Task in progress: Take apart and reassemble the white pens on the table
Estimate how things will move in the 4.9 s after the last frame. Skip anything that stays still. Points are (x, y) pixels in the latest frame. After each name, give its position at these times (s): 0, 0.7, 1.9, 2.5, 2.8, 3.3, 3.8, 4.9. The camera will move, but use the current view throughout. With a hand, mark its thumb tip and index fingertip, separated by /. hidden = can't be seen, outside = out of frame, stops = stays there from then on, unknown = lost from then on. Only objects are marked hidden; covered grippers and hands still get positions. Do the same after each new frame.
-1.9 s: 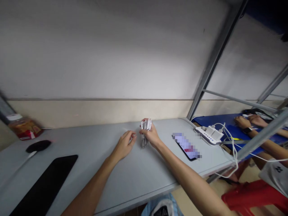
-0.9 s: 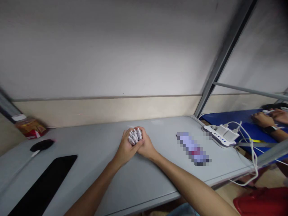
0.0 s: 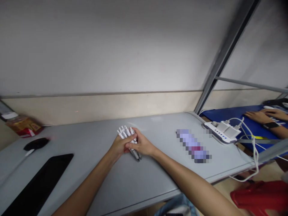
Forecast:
bunch of white pens: (130, 142) (126, 142) (128, 136) (129, 149) stops
white pen with grey grip: hidden (139, 149) (147, 136) (147, 140) (147, 141) stops
left hand: (137, 134)/(135, 135) (133, 133)/(131, 135) (137, 133)/(133, 135) (136, 137)/(135, 138) (135, 135)/(128, 133) (135, 137)/(132, 134) (133, 132)/(134, 131) (131, 133)/(133, 133)
right hand: (126, 147)/(128, 129) (128, 145)/(130, 142) (137, 130)/(137, 135) (137, 135)/(137, 139) (138, 141)/(137, 140) (135, 143)/(138, 138) (134, 143)/(138, 136) (140, 139)/(138, 134)

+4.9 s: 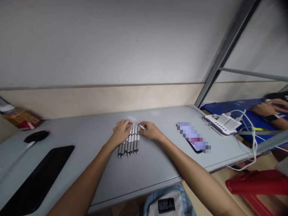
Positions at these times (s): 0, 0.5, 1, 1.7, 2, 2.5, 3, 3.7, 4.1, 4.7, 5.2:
white pen with grey grip: (148, 133) (148, 133) (154, 128) (152, 129) (150, 129) (143, 120) (141, 125) (142, 126) (141, 127) (141, 131) (144, 125)
left hand: (130, 126)/(133, 126) (131, 127)/(132, 126) (140, 136)/(141, 128) (137, 136)/(141, 132) (136, 135)/(141, 130) (136, 124)/(138, 125) (137, 126)/(139, 127) (137, 128)/(137, 132) (138, 130)/(140, 130) (139, 131)/(139, 135) (139, 130)/(144, 127)
right hand: (140, 132)/(137, 127) (139, 133)/(137, 128) (147, 117)/(144, 115) (144, 119)/(142, 117) (146, 116)/(145, 115) (148, 120)/(149, 114) (150, 124)/(150, 132) (149, 126)/(148, 126) (148, 128)/(145, 125) (147, 132)/(144, 131) (152, 126)/(149, 126)

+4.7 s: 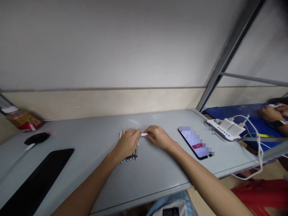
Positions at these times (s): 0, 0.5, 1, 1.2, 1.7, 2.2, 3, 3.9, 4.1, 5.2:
white pen with grey grip: (142, 134) (145, 129) (148, 126) (145, 129) (143, 132) (142, 133) (142, 131) (142, 132) (142, 134) (143, 138)
left hand: (140, 135)/(140, 139) (139, 134)/(145, 131) (137, 131)/(141, 130) (138, 133)/(142, 132) (140, 134)/(140, 138) (141, 134)/(141, 138) (140, 132)/(141, 133) (139, 135)/(140, 138) (135, 136)/(139, 139) (135, 138)/(139, 141)
right hand: (148, 136)/(145, 135) (154, 130)/(150, 130) (155, 126)/(154, 125) (154, 130)/(151, 130) (147, 134)/(144, 133) (146, 134)/(143, 134) (146, 133)/(144, 133) (145, 134)/(144, 134) (143, 137)/(145, 139) (145, 140)/(148, 145)

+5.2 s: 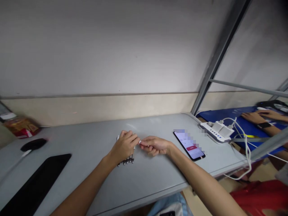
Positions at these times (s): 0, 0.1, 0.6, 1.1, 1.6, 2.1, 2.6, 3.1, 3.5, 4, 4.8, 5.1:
white pen with grey grip: (140, 142) (139, 139) (155, 128) (160, 130) (160, 131) (160, 131) (160, 132) (157, 140) (161, 144) stops
white pen with grey grip: hidden hidden hidden (135, 149) (135, 149) (136, 147) (139, 148) (138, 148) (135, 140) (134, 136) (138, 134) (138, 134)
left hand: (132, 142)/(136, 145) (133, 139)/(136, 141) (139, 141)/(141, 137) (135, 141)/(136, 138) (137, 142)/(137, 139) (140, 144)/(139, 140) (141, 145)/(143, 144) (142, 146)/(141, 148) (137, 139)/(138, 138) (135, 137)/(137, 136) (135, 135)/(136, 136) (131, 135)/(132, 140)
right hand: (141, 143)/(144, 148) (142, 138)/(142, 143) (158, 120)/(155, 119) (159, 118)/(158, 117) (160, 118)/(158, 117) (159, 119)/(158, 119) (159, 118)/(158, 120) (150, 130)/(150, 129) (156, 134)/(157, 133) (157, 133)/(157, 130) (147, 130)/(148, 139) (146, 132)/(148, 138)

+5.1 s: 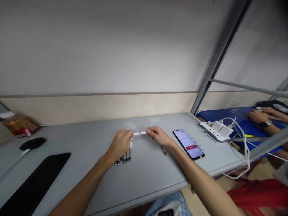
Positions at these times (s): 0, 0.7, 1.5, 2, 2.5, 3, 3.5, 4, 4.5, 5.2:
left hand: (131, 135)/(132, 140) (133, 135)/(134, 139) (134, 136)/(133, 141) (131, 135)/(134, 134) (134, 136)/(135, 139) (134, 136)/(135, 137) (134, 137)/(135, 138) (133, 137)/(135, 139) (132, 136)/(134, 138) (133, 137)/(133, 141)
right hand: (146, 131)/(148, 138) (148, 132)/(147, 134) (149, 135)/(146, 134) (154, 129)/(150, 128) (146, 134)/(142, 131) (146, 136)/(145, 132) (147, 133)/(148, 136) (146, 134)/(145, 134) (146, 135)/(146, 132) (145, 136)/(143, 132)

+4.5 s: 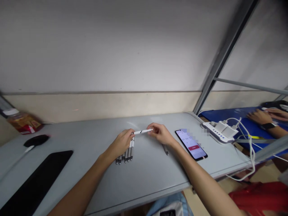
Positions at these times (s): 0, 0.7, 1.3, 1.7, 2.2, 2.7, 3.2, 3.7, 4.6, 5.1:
white pen with grey grip: (139, 133) (139, 133) (155, 128) (163, 128) (163, 129) (165, 132) (167, 139) (165, 139) stops
white pen with grey grip: hidden hidden hidden (133, 147) (133, 147) (133, 147) (134, 146) (135, 148) (137, 141) (140, 139)
left hand: (134, 135)/(135, 137) (135, 136)/(135, 140) (137, 136)/(139, 134) (134, 136)/(134, 137) (134, 139)/(135, 137) (137, 141)/(137, 139) (139, 142)/(139, 143) (140, 145)/(140, 147) (139, 141)/(141, 139) (141, 140)/(142, 136)
right hand: (148, 134)/(147, 132) (146, 135)/(145, 131) (158, 119)/(155, 120) (163, 116)/(162, 113) (162, 117)/(162, 115) (160, 123)/(159, 122) (163, 129)/(163, 129) (162, 129)/(161, 130) (161, 127)/(160, 126) (148, 131)/(147, 135)

